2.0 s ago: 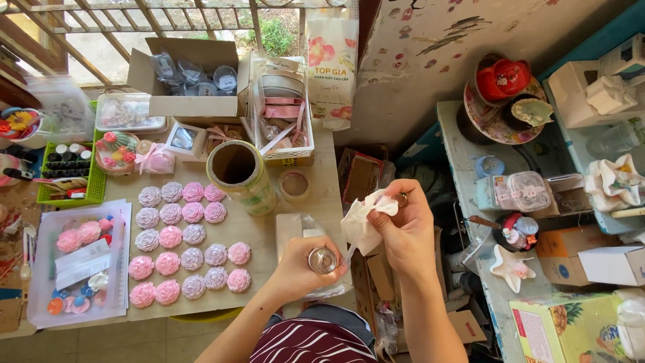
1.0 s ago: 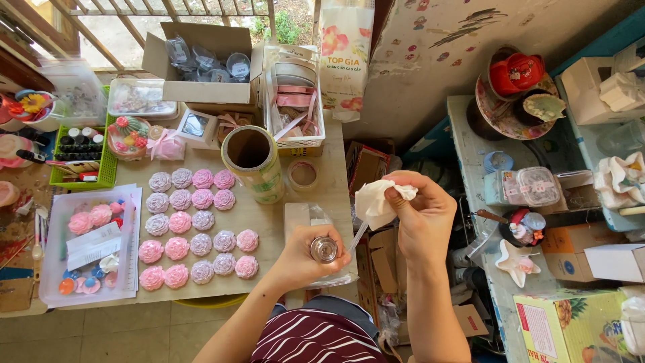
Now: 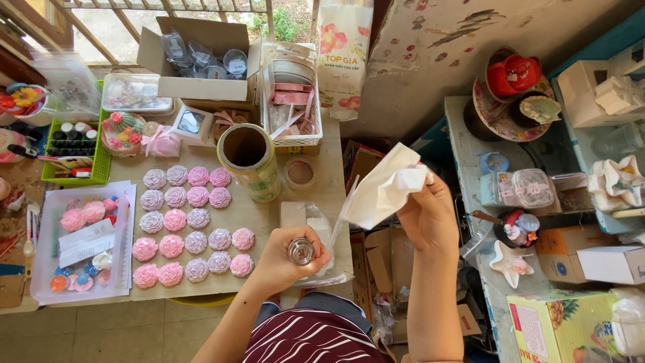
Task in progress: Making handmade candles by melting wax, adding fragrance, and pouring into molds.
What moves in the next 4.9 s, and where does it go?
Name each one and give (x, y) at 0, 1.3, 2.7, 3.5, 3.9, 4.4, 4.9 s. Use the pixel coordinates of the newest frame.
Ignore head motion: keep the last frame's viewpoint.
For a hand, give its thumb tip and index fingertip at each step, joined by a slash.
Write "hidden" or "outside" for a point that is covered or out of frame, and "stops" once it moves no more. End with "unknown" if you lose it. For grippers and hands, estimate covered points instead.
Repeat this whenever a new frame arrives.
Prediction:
small clear glass bottle: (300, 251) outside outside outside outside outside outside
white paper tissue: (385, 188) outside outside outside outside outside outside
clear plastic pipette: (345, 210) outside outside outside outside outside outside
left hand: (326, 259)/(317, 257) outside outside outside outside outside outside
right hand: (416, 182)/(409, 168) outside/(74, 347) outside outside outside outside outside

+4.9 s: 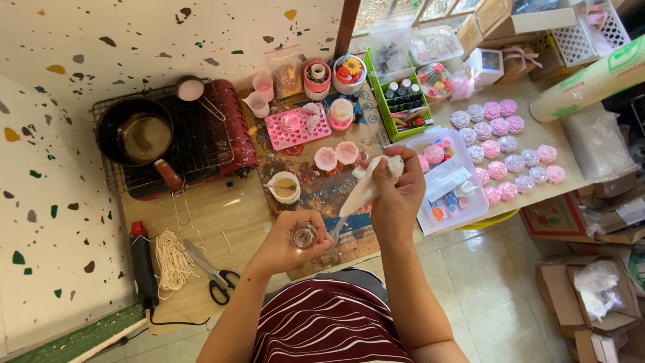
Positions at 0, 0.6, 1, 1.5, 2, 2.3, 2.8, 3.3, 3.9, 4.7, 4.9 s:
small clear glass bottle: (304, 236) (292, 234) (287, 236) (293, 230) (308, 225) (305, 222) (310, 224) stops
white paper tissue: (369, 182) (411, 211) (409, 199) stops
clear plastic pipette: (340, 225) (337, 197) (330, 197) (331, 195) (342, 194) (363, 209) (359, 232) (334, 212) (324, 210) stops
left hand: (330, 245)/(317, 242) (317, 243)/(305, 239) (312, 245)/(301, 242) (320, 238)/(309, 235) (332, 237)/(321, 230) (330, 233)/(320, 225) (331, 231)/(326, 220) (334, 231)/(323, 223) stops
right hand: (382, 159)/(388, 152) (410, 223)/(409, 222) (407, 205)/(407, 203) (398, 217)/(399, 218) (337, 222)/(334, 213) (403, 241)/(401, 223) (404, 249)/(394, 214) (341, 204)/(357, 192) (328, 205)/(340, 194) stops

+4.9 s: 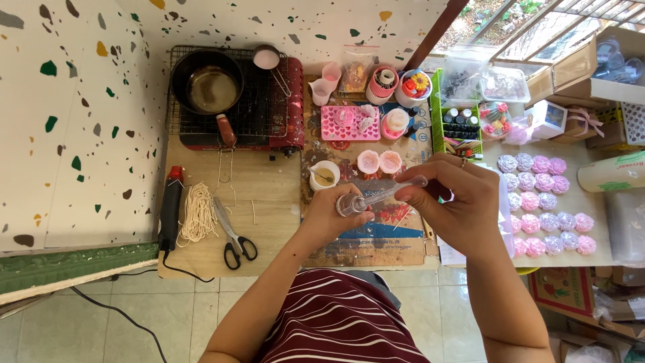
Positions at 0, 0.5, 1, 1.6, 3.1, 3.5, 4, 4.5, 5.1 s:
small clear glass bottle: (349, 205) (349, 204) (350, 204) (347, 202) (300, 195) (300, 196) (303, 195) (304, 196) (318, 195)
clear plastic pipette: (388, 192) (389, 192) (389, 192) (401, 186) (350, 169) (350, 168) (349, 171) (349, 173) (394, 176)
left hand: (372, 218)/(362, 209) (372, 218)/(363, 207) (373, 218)/(364, 206) (368, 216)/(359, 207) (322, 200)/(314, 197) (323, 201)/(316, 198) (324, 201)/(317, 198) (326, 202)/(320, 199) (339, 202)/(333, 193)
right hand: (397, 190)/(408, 179) (395, 192)/(405, 179) (394, 193)/(406, 178) (422, 177)/(425, 167) (357, 166)/(361, 166) (358, 163)/(362, 166) (354, 168)/(358, 166) (352, 170)/(357, 171) (456, 165)/(445, 167)

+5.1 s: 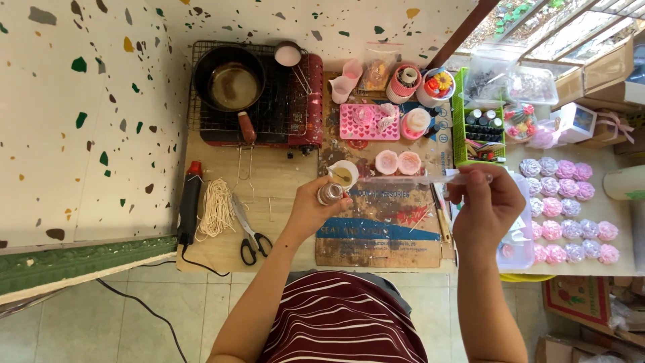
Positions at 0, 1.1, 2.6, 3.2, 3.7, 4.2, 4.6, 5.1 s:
small clear glass bottle: (330, 194) (339, 197) (338, 191) (315, 186) stops
clear plastic pipette: (411, 179) (385, 189) (394, 181) (368, 171) (361, 169) (358, 173) (354, 177) (354, 183)
left hand: (351, 202)/(345, 192) (359, 207)/(352, 194) (356, 201)/(350, 194) (334, 192)/(327, 192) (335, 193)/(328, 192) (334, 191)/(327, 191) stops
right hand: (478, 172)/(465, 173) (398, 185)/(409, 182) (422, 169)/(422, 169) (383, 164)/(386, 169) (370, 165)/(374, 167) (360, 170)/(366, 170) (358, 177)/(363, 177) (354, 182)/(360, 182)

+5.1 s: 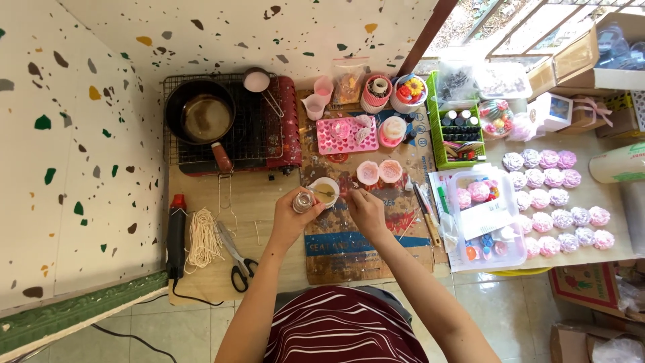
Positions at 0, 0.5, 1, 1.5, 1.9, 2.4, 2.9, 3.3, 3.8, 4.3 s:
small clear glass bottle: (302, 203) (311, 195) (331, 177) (348, 165) (359, 172) (375, 196) (375, 214) (368, 217) (399, 193) (430, 135)
clear plastic pipette: (344, 197) (336, 199) (461, 130) (457, 147) hidden hidden hidden hidden hidden hidden
white nozzle bottle cap: (409, 185) (409, 185) (409, 185) (409, 185) (410, 179) (410, 179) (392, 196) (380, 208) (418, 186) (443, 131)
left hand: (322, 204)/(316, 204) (329, 200)/(322, 199) (347, 186)/(338, 187) (360, 177)/(352, 177) (372, 184)/(365, 182) (390, 210)/(385, 197) (393, 224)/(384, 211) (383, 234)/(383, 215) (406, 200)/(401, 166) (312, 176)/(318, 178)
right hand: (343, 195)/(350, 194) (340, 200)/(343, 197) (480, 135)/(481, 136) (452, 147)/(464, 135) (399, 187)/(408, 184) (404, 202)/(404, 186) (367, 210)/(384, 183) (380, 215)/(383, 181) (406, 196)/(407, 183) (434, 135)/(444, 129)

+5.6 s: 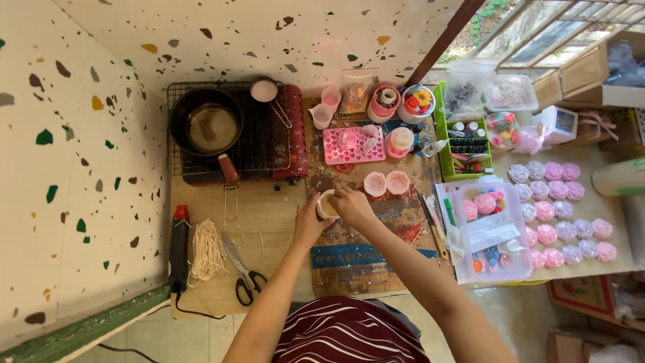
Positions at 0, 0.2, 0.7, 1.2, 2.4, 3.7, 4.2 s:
left hand: (335, 219)/(319, 191) (331, 218)/(318, 192) (331, 217)/(319, 193) (327, 218)/(318, 194) (323, 219)/(312, 194) stops
right hand: (336, 208)/(333, 203) (333, 209)/(334, 205) (332, 211)/(333, 208) (320, 209)/(324, 208) stops

